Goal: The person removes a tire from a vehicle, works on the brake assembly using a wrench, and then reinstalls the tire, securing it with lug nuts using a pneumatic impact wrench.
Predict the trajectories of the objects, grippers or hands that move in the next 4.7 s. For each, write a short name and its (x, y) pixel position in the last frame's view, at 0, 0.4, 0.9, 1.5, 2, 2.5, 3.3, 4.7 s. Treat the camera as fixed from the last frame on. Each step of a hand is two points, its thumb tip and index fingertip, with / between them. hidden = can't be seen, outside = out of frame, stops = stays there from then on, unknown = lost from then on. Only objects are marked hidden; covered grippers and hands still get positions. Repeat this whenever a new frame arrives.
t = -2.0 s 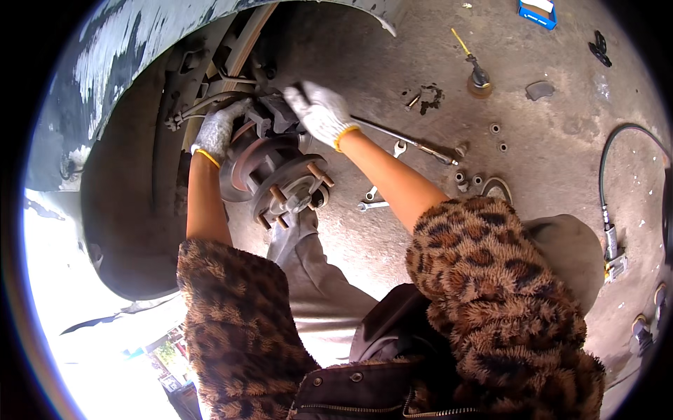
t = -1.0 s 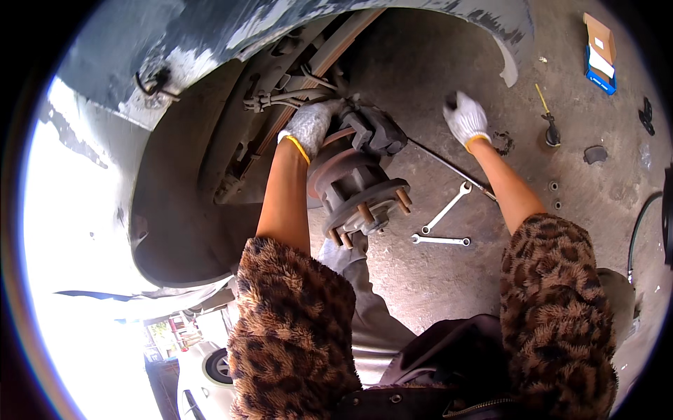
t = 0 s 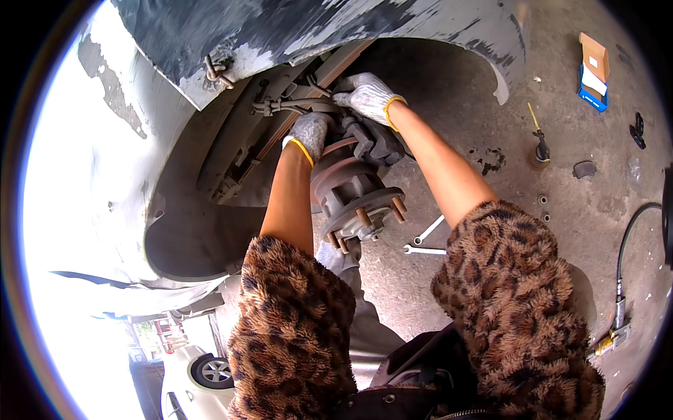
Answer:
left hand: (325, 130)/(330, 127) (325, 94)/(332, 101) (331, 98)/(336, 103) (336, 105)/(341, 109) (337, 103)/(328, 112) (342, 103)/(336, 109) (343, 104)/(338, 117) (347, 101)/(338, 110)
right hand: (334, 97)/(338, 88) (332, 104)/(335, 92) (337, 106)/(335, 100) (366, 114)/(364, 110) (372, 115)/(369, 112) (371, 113)/(371, 110) stops

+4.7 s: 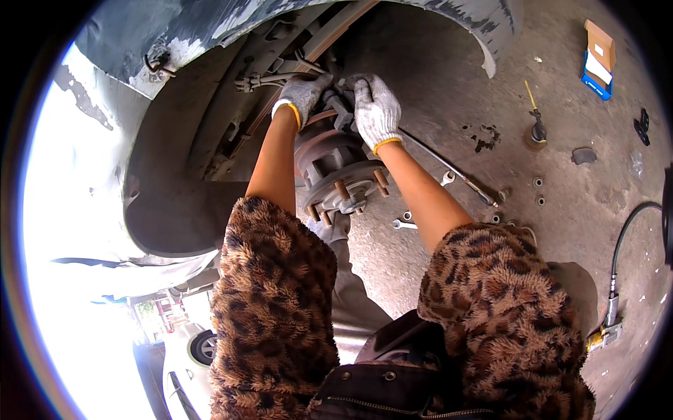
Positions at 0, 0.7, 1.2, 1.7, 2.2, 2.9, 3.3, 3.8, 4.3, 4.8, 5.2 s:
silver combination wrench: (444, 183) (444, 183) (444, 183) (444, 183) (444, 183) (444, 183) (444, 183) (424, 198) (419, 138) (306, 87) (329, 74)
left hand: (332, 74)/(324, 83) (326, 76)/(322, 82) (323, 76)/(321, 82) (336, 78)/(321, 92) (318, 74)/(326, 88) (328, 77)/(327, 90) (324, 79)/(319, 80) (320, 104)/(312, 93) (316, 93)/(330, 78) (324, 86)/(331, 64) (333, 84)/(333, 81)
right hand: (359, 82)/(359, 80) (360, 82)/(358, 81) (360, 81)/(360, 79) (360, 81)/(362, 81) (359, 83)/(359, 81) (358, 83)/(361, 81) (409, 76)/(416, 81) (431, 196)/(430, 191) (448, 129)/(459, 131) (362, 60)/(367, 55) (369, 61)/(373, 52)

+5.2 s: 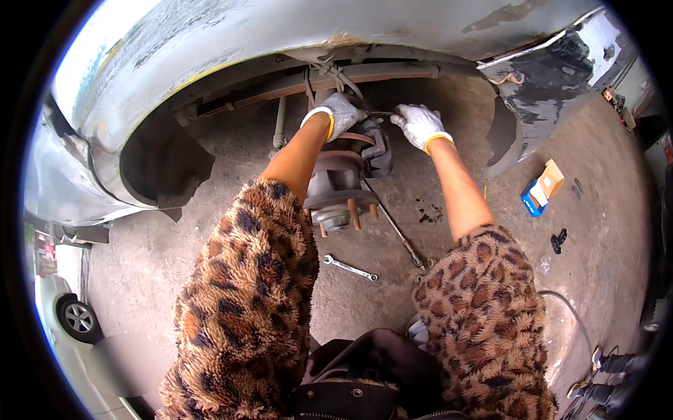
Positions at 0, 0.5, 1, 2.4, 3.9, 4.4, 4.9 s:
silver combination wrench: (400, 115) (396, 122) (387, 120) (395, 102) (335, 90) (402, 102) (348, 73)
left hand: (364, 117)/(358, 114) (371, 116)/(354, 116) (369, 117)/(358, 114) (329, 127)/(351, 122) (356, 111)/(357, 111) (357, 129)/(363, 125) (373, 118)/(374, 114)
right hand: (396, 118)/(400, 113) (401, 112)/(391, 121) (401, 107)/(397, 110) (408, 85)/(404, 87) (332, 83)/(341, 82) (425, 90)/(420, 89) (373, 70)/(383, 64)

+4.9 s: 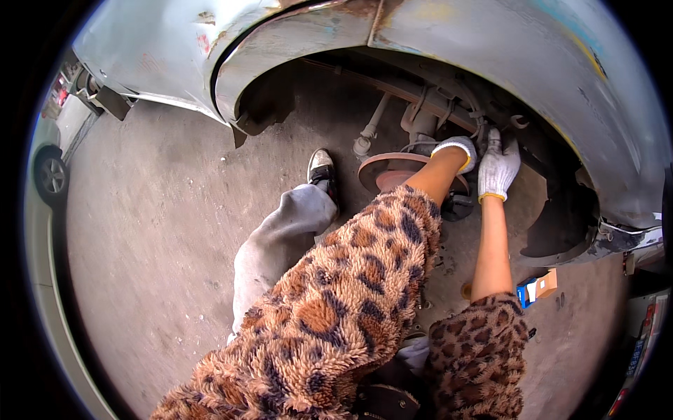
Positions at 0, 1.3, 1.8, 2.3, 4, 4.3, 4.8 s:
silver combination wrench: (498, 133) (503, 154) (501, 158) (505, 157) (497, 168) (479, 178) (465, 124)
left hand: (463, 164)/(463, 159) (443, 155)/(452, 158) (454, 160)/(454, 158) (439, 157)/(443, 156) (455, 156)/(447, 154) (461, 163)/(449, 157) (435, 145)/(438, 147)
right hand: (495, 131)/(500, 130) (514, 147)/(510, 146) (517, 147)/(511, 147) (519, 150)/(511, 146) (506, 164)/(500, 163) (491, 176)/(487, 174) (460, 124)/(463, 123)

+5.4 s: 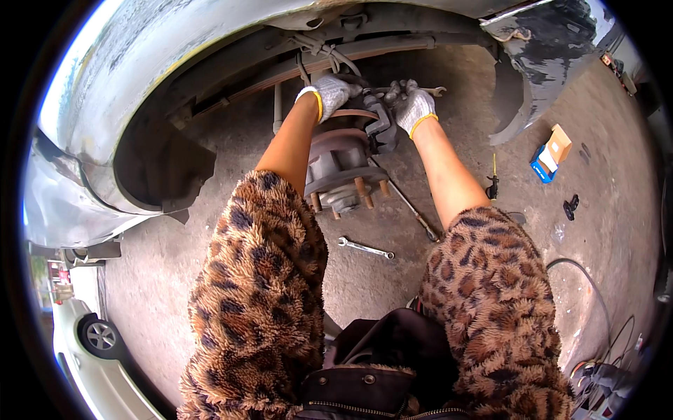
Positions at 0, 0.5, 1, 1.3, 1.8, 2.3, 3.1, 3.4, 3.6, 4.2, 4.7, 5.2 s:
silver combination wrench: (404, 90) (332, 61) (406, 86) (406, 74) (355, 52) (402, 88) (407, 87) (404, 64) (311, 67) (413, 73) (345, 60) (390, 53)
left hand: (362, 92)/(357, 91) (345, 88)/(344, 90) (356, 92)/(351, 94) (354, 96)/(355, 93) (333, 97)/(346, 92) (350, 92)/(356, 90) (358, 96)/(354, 96) (347, 102)/(353, 95) (340, 103)/(339, 96) (362, 93)/(358, 92) (330, 106)/(340, 98) (348, 95)/(351, 91)
right hand: (410, 80)/(403, 80) (328, 62)/(337, 62) (409, 73)/(405, 74) (405, 60)/(400, 64) (352, 49)/(358, 50) (411, 81)/(404, 80) (412, 78)/(405, 78) (398, 51)/(395, 54) (307, 66)/(315, 66) (428, 60)/(419, 60) (343, 65)/(347, 71) (382, 45)/(378, 52)

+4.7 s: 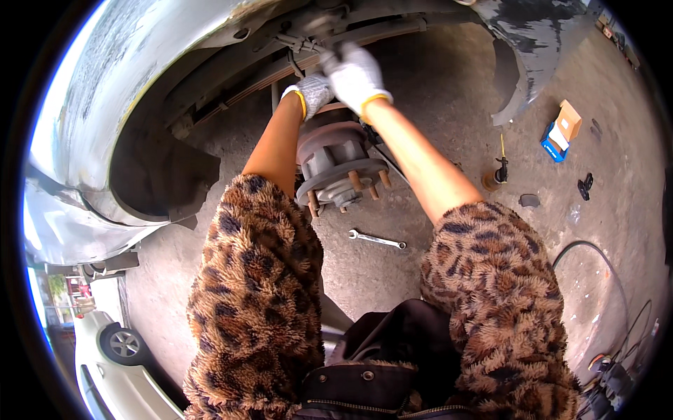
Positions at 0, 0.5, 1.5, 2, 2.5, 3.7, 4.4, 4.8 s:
silver combination wrench: (331, 52) (377, 40) (301, 60) (351, 38) (399, 71) (399, 73) (364, 38) (401, 70)
left hand: (325, 100)/(335, 91) (340, 87)/(344, 83) (322, 95)/(325, 89) (342, 83)/(340, 82) (350, 83)/(344, 84) (349, 83)/(345, 86) (339, 87)/(339, 80) (349, 81)/(345, 82)
right hand: (330, 58)/(336, 63) (367, 33)/(364, 41) (304, 66)/(312, 65) (343, 37)/(347, 43) (406, 57)/(399, 56) (417, 57)/(410, 58) (354, 26)/(357, 32) (419, 56)/(413, 57)

